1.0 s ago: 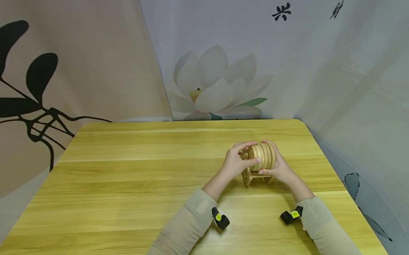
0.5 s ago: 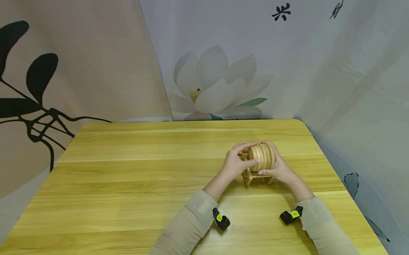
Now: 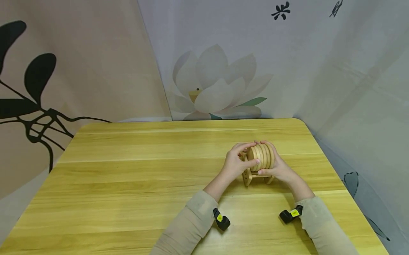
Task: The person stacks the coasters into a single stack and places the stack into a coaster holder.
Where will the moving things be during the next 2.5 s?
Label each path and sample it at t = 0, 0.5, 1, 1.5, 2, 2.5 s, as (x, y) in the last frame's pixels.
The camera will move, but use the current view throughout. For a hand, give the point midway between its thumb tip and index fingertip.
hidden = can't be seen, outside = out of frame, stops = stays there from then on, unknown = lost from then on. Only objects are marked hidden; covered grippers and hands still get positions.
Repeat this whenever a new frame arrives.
stack of round wooden coasters: (261, 157) (260, 158) (259, 163) stops
right hand: (255, 157) (255, 157) (254, 158) (254, 159) (257, 157) (261, 151)

